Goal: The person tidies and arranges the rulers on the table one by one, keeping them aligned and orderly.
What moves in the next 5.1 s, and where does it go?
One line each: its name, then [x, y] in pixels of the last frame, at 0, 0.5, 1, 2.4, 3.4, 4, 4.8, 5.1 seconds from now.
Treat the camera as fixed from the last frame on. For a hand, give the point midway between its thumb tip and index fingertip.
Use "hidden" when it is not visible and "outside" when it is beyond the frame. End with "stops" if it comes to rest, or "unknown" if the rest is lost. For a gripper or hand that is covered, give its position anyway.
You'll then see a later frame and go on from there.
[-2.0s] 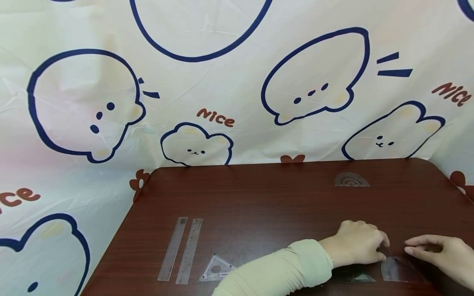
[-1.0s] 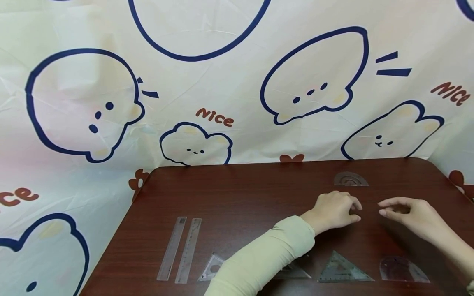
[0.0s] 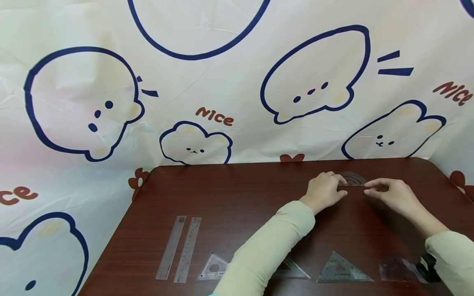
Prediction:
left hand: [342, 189] [341, 181] [335, 178] [337, 179] [338, 179] stops
right hand: [359, 188] [356, 180] [353, 177] [352, 178] [351, 180] [352, 179] [359, 179] [359, 178]

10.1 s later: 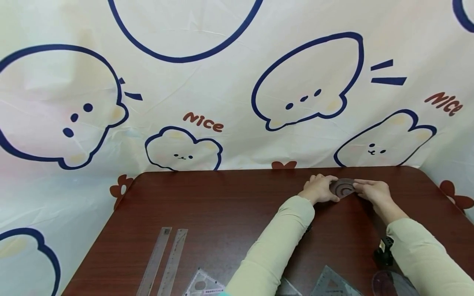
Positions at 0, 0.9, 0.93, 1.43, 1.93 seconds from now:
small clear semicircular protractor: [343, 187] [350, 187] [350, 187] [359, 194] [370, 199]
left hand: [335, 189] [339, 189] [340, 189] [345, 196] [353, 204]
right hand: [350, 182] [354, 180] [355, 181] [366, 188] [377, 196]

